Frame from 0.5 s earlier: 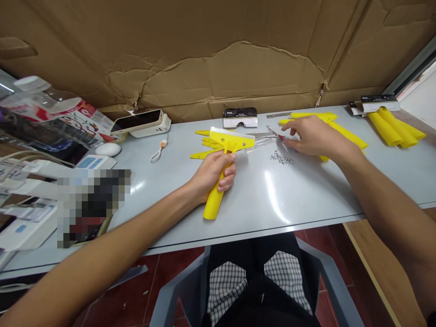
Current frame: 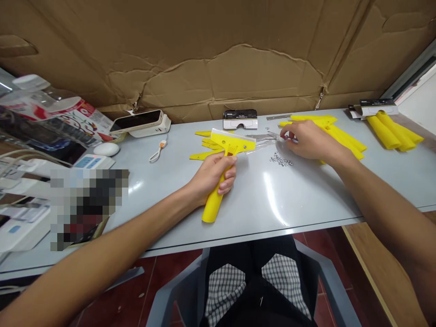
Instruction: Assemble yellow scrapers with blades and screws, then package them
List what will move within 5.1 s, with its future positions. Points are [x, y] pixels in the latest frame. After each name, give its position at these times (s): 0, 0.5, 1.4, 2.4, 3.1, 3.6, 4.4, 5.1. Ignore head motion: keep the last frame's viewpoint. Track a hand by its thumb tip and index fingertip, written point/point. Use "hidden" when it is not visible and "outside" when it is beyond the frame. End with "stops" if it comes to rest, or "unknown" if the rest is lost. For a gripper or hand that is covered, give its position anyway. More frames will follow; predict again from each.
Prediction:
clear-handled screwdriver with red collar: [284, 139] [276, 141] [276, 142] [273, 148] stops
right hand: [289, 142]/[281, 139] [280, 147]/[268, 146] [277, 145]/[264, 147] [274, 150]/[262, 150] [276, 145]/[271, 146] [279, 149]/[271, 142] [274, 145]/[277, 143] [276, 153]/[273, 143]

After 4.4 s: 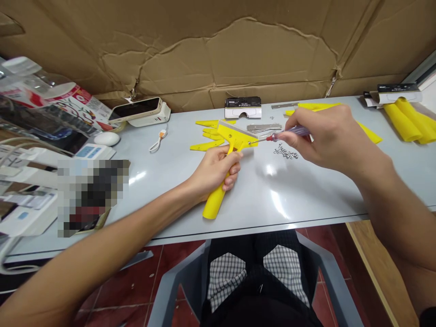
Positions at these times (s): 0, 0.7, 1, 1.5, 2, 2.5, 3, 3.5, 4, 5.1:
right hand: [280, 134]/[282, 133] [281, 143]/[278, 133] [282, 137]/[279, 133] [282, 141]/[280, 132] [282, 141]/[276, 135] [284, 143]/[275, 134] [286, 144]/[275, 133] [287, 142]/[277, 131] stops

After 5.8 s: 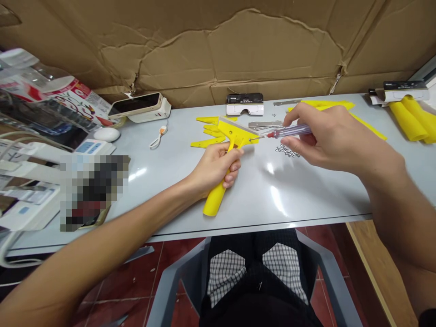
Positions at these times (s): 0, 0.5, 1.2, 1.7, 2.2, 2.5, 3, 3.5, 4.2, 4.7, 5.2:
clear-handled screwdriver with red collar: [279, 134] [279, 135] [279, 133] [279, 133] [279, 135] [280, 136] [279, 137] [280, 137] [289, 135] [299, 133] [297, 133]
left hand: [248, 154]/[237, 157] [248, 154]/[237, 156] [248, 154]/[236, 157] [248, 154]/[237, 157] [246, 154]/[237, 157] [246, 153]/[237, 157] [247, 153]/[238, 156] [247, 153]/[237, 157] [248, 148]/[240, 157] [245, 145]/[241, 154] [244, 138]/[246, 151]
right hand: [287, 140]/[281, 128] [287, 145]/[282, 131] [289, 140]/[279, 128] [286, 136]/[282, 130] [288, 139]/[277, 135] [285, 139]/[280, 133] [283, 140]/[278, 136] [281, 139]/[283, 143] [289, 137]/[281, 138] [298, 136]/[295, 134] [298, 136]/[295, 132]

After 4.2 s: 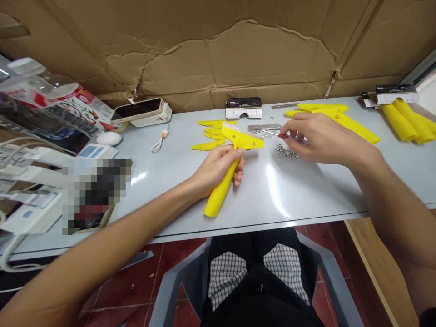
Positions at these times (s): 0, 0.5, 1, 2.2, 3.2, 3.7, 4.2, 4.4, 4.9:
yellow scraper with blade: [232, 165] [232, 164] [233, 162] [229, 159] [227, 154] [228, 154] [229, 156] [236, 167] [239, 171]
clear-handled screwdriver with red collar: [286, 137] [296, 135] [295, 135] [292, 135] stops
left hand: [248, 150]/[241, 159] [245, 147]/[241, 156] [244, 141]/[246, 153] [238, 142]/[235, 149] [238, 142]/[238, 148] [241, 142]/[239, 150] [242, 144]/[240, 152] [248, 152]/[247, 161] [254, 159]/[252, 168]
right hand: [286, 139]/[280, 140] [296, 138]/[293, 136] [296, 137]/[292, 134] [292, 133]/[288, 133] [297, 155]/[294, 159] unknown

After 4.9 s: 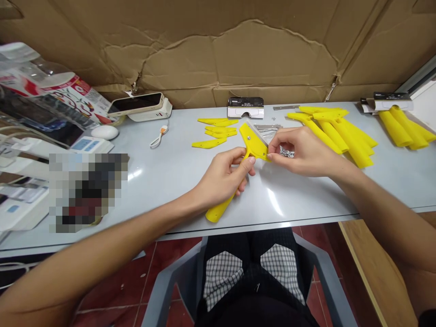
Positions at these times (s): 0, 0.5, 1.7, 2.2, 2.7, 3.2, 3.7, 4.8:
yellow scraper with blade: [240, 170] [240, 170] [234, 158] [237, 156] [236, 161] [235, 170] [239, 167] [243, 169]
left hand: [256, 159]/[254, 167] [257, 160]/[254, 169] [246, 153]/[239, 145] [242, 156]/[243, 149] [242, 161]/[255, 150] [253, 160]/[254, 146] [253, 158]/[247, 150] [257, 161]/[251, 154]
right hand: [271, 157]/[274, 159] [268, 157]/[271, 161] [264, 149]/[265, 148] [264, 148]/[268, 153] [258, 154]/[266, 159] [267, 127]/[277, 142] [294, 149]/[293, 153] [275, 144]/[277, 150]

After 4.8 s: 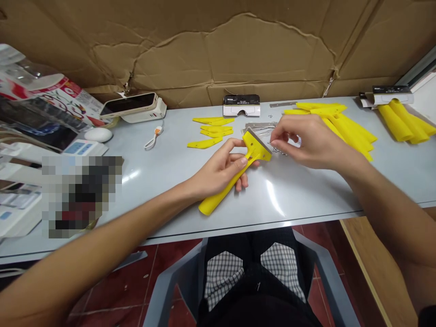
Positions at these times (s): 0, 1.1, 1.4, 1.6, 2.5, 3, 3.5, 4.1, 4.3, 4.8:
clear-handled screwdriver with red collar: [292, 135] [292, 135] [292, 135] [292, 135] [292, 135] [293, 134] [292, 131] [280, 142] [279, 142] [279, 139]
small silver screw: hidden hidden hidden hidden [262, 149] [265, 157] stops
small silver screw: [271, 143] [257, 150] [257, 150] [256, 150] [245, 140] [249, 144] stops
left hand: [252, 160]/[247, 153] [255, 162]/[250, 157] [255, 162]/[250, 157] [256, 163]/[249, 158] [246, 152]/[242, 142] [248, 156]/[247, 151] [249, 158]/[249, 154] [248, 157]/[246, 153] stops
right hand: [271, 142]/[273, 148] [260, 148]/[263, 153] [259, 148]/[263, 150] [259, 149]/[263, 151] [291, 133]/[295, 129] [292, 139]/[288, 133] [292, 138]/[290, 135] [281, 148]/[278, 148] [280, 148]/[277, 149] [282, 141]/[272, 145]

